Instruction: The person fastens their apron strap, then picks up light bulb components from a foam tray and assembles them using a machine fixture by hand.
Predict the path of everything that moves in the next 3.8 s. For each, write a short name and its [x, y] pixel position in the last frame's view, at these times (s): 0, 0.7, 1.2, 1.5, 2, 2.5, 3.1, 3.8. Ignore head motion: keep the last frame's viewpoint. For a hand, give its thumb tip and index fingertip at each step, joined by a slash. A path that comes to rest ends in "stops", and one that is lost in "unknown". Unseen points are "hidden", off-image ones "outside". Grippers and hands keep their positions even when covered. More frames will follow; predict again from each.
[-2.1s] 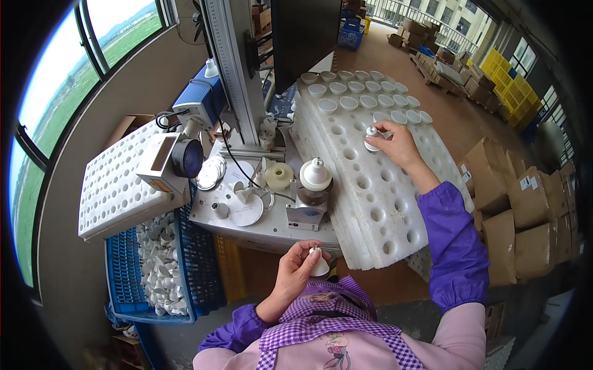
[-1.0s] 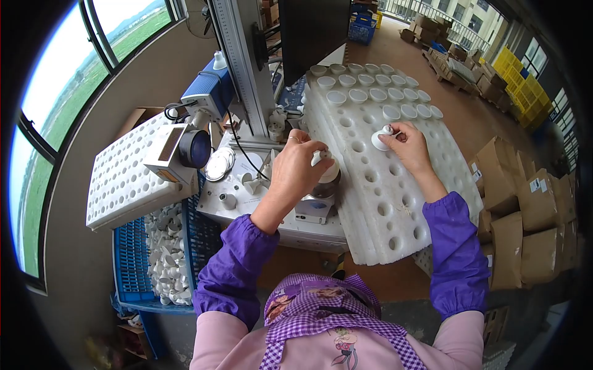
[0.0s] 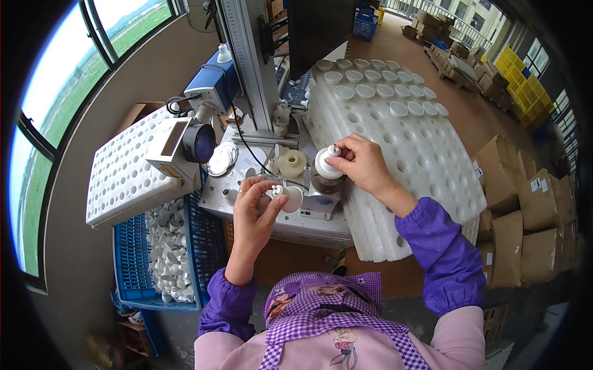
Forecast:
white spotlight bulb: [288, 197] [173, 238] [165, 253] hidden hidden hidden hidden hidden
white spotlight bulb: [330, 160] [330, 160] [330, 160] [330, 160] [330, 160] [330, 160] [319, 160] [290, 210]
white spotlight bulb: [398, 108] [399, 110] [399, 112] [408, 124] [405, 141] [399, 147] [370, 146] [329, 160]
left hand: [285, 198]/[277, 185] [170, 237]/[164, 234] [167, 248]/[158, 245] [229, 226]/[223, 221] [316, 246]/[314, 239] [330, 213]/[328, 199] [319, 160]/[314, 148] [284, 204]/[284, 198]
right hand: [329, 161]/[335, 148] [403, 119]/[392, 102] [407, 114]/[396, 102] [409, 132]/[409, 120] [401, 140]/[409, 135] [398, 149]/[400, 138] [371, 147]/[372, 136] [329, 161]/[334, 149]

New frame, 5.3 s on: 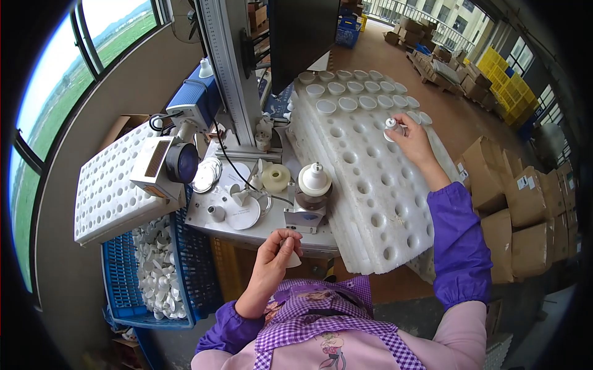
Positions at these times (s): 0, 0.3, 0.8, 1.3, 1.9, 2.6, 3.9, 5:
white spotlight bulb: [291, 256] [294, 264] hidden hidden hidden hidden [305, 266] hidden
white spotlight bulb: [315, 177] [315, 177] [315, 177] [301, 171] [267, 215] [277, 231] [325, 245] hidden
white spotlight bulb: [393, 129] [374, 153] [374, 157] [351, 161] [312, 179] [313, 178] [320, 177] [312, 171]
white spotlight bulb: [413, 117] [413, 117] [413, 117] [413, 117] [413, 117] [413, 117] [394, 151] [387, 161]
left hand: [294, 240]/[299, 237] [306, 242]/[308, 247] [309, 196]/[301, 184] [302, 175]/[293, 161] [265, 218]/[256, 205] [274, 233]/[268, 220] [316, 238]/[317, 232] [310, 177]/[304, 164]
right hand: [389, 133]/[391, 119] [373, 154]/[375, 143] [373, 158]/[375, 146] [350, 161]/[352, 149] [313, 180]/[317, 167] [317, 180]/[321, 162] [394, 150]/[394, 141] [383, 161]/[385, 152]

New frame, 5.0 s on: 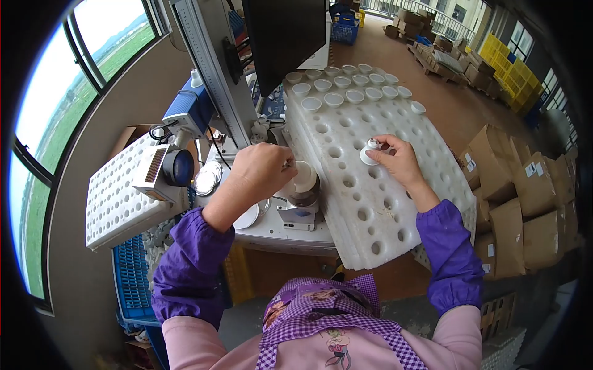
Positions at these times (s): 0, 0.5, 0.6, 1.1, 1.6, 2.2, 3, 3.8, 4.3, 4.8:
white spotlight bulb: hidden [159, 247] [154, 260] hidden hidden hidden hidden hidden hidden hidden
white spotlight bulb: [289, 167] [159, 230] [153, 246] hidden hidden hidden hidden hidden hidden hidden
white spotlight bulb: [371, 153] [298, 174] [297, 175] [297, 175] [298, 174] [299, 174] [299, 174] [299, 174] [299, 174] [296, 192]
white spotlight bulb: [418, 107] [418, 107] [418, 107] [418, 107] [418, 107] [403, 108] [381, 109] [412, 115] [428, 165] [410, 172]
white spotlight bulb: [311, 104] [311, 104] [311, 104] [311, 104] [311, 104] [311, 104] [311, 104] [343, 117] [367, 171] [362, 171]
white spotlight bulb: [301, 89] [301, 89] [301, 89] [301, 89] [301, 89] [301, 89] [301, 89] [319, 96] [343, 144] [338, 144]
white spotlight bulb: [334, 99] [334, 99] [334, 99] [334, 99] [334, 99] [334, 99] [334, 99] [364, 106] [385, 157] [382, 157]
white foam tray with holes: [369, 166] [369, 166] [369, 166] [369, 166] [369, 166] [369, 166] [369, 164] [405, 151] [406, 169] [400, 171]
left hand: [290, 173]/[285, 162] [154, 235]/[148, 231] [149, 248]/[143, 246] [165, 273]/[160, 274] [165, 272]/[158, 270] [229, 253]/[228, 246] [306, 243]/[305, 236] [291, 250]/[288, 244] [298, 187]/[285, 163] [298, 195]/[291, 179]
right hand: [368, 153]/[371, 144] [296, 173]/[307, 164] [293, 174]/[305, 164] [292, 175]/[300, 165] [294, 177]/[304, 160] [415, 111]/[408, 104] [375, 118]/[382, 117] [407, 127]/[410, 114] [418, 173]/[428, 164] [396, 168]/[400, 159]

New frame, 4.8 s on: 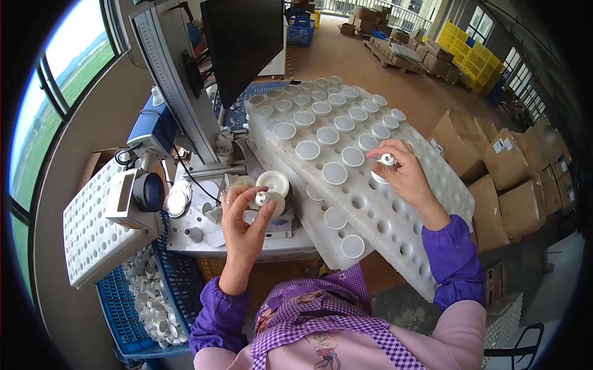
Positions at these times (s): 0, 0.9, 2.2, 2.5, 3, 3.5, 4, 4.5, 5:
white spotlight bulb: [271, 203] [250, 257] [255, 263] [259, 264] [263, 271] [253, 274] [264, 276] [279, 277] [258, 257]
white spotlight bulb: [384, 168] [263, 187] [264, 187] stops
white spotlight bulb: [335, 173] [335, 173] [335, 173] [335, 173] [335, 173] [335, 173] [331, 177] [357, 182] [356, 188]
left hand: [274, 206]/[265, 191] [248, 260]/[240, 248] [251, 265]/[246, 255] [255, 265]/[251, 255] [261, 274]/[256, 263] [252, 276]/[247, 265] [256, 274]/[256, 266] [272, 270]/[273, 266] [267, 247]/[265, 242]
right hand: [369, 167]/[372, 157] [263, 189]/[265, 172] [266, 187]/[269, 174] [265, 186]/[270, 173] [264, 186]/[273, 174] [331, 166]/[328, 152] [350, 182]/[328, 172] [352, 194]/[351, 179] [353, 192]/[353, 178]

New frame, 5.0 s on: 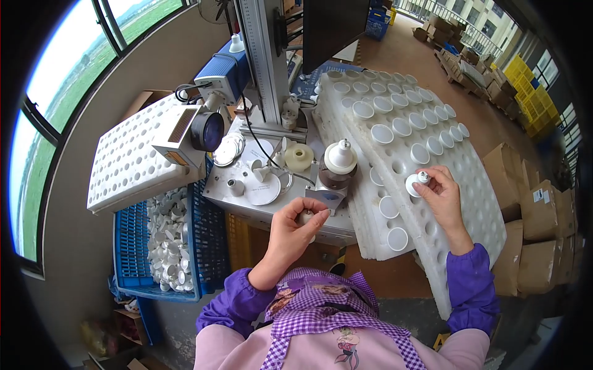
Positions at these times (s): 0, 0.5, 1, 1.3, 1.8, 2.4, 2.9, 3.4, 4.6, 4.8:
white spotlight bulb: [307, 223] hidden hidden hidden [223, 233] [205, 246] [212, 246] [198, 248] hidden hidden
white spotlight bulb: [341, 154] [342, 152] [312, 151] [249, 185] [232, 207] [210, 222] [217, 222] [201, 224] hidden hidden
white spotlight bulb: [418, 183] [418, 182] [398, 174] [341, 155] [340, 155] [341, 155] [341, 156] [341, 155] [400, 149] [397, 159]
left hand: [325, 214]/[323, 209] [345, 157]/[336, 137] [315, 152]/[303, 142] [249, 184]/[242, 179] [231, 207]/[226, 203] [208, 220]/[203, 219] [215, 219]/[210, 217] [197, 222]/[191, 220] [259, 217]/[255, 212] [285, 223]/[283, 216]
right hand: [415, 186]/[418, 173] [418, 186]/[422, 172] [400, 179]/[403, 166] [343, 152]/[352, 146] [336, 153]/[350, 150] [388, 141]/[391, 130] [341, 157]/[341, 145] [352, 156]/[355, 140] [396, 158]/[395, 142] [392, 162]/[396, 148]

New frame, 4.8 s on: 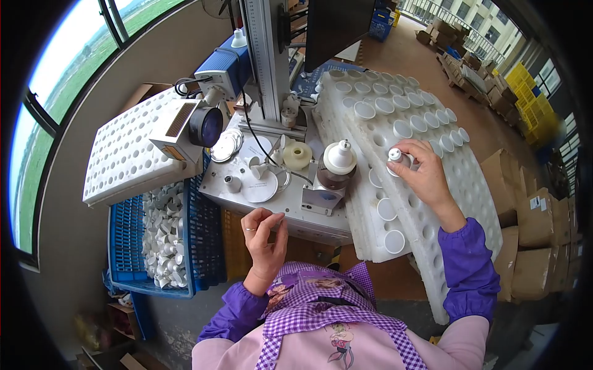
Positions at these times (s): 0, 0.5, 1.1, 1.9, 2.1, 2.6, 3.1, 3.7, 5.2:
white spotlight bulb: [397, 161] [394, 167] [371, 149] [296, 208] [296, 213] [302, 224] [324, 239] [339, 248] hidden
white spotlight bulb: [421, 156] [421, 156] [421, 156] [421, 156] [421, 156] [417, 153] [413, 150] [423, 168] [382, 156]
left hand: [282, 222]/[280, 215] [307, 221]/[306, 212] [352, 151]/[347, 136] [290, 199]/[295, 195] [292, 204]/[298, 200] [299, 215]/[304, 211] [321, 227]/[328, 226] [337, 232]/[344, 235] [330, 156]/[322, 142]
right hand: [393, 165]/[397, 150] [392, 169]/[395, 156] [377, 153]/[372, 139] [339, 156]/[343, 142] [338, 156]/[345, 144] [388, 156]/[390, 134] [429, 167]/[411, 152] [421, 169]/[420, 160] [384, 157]/[385, 145]

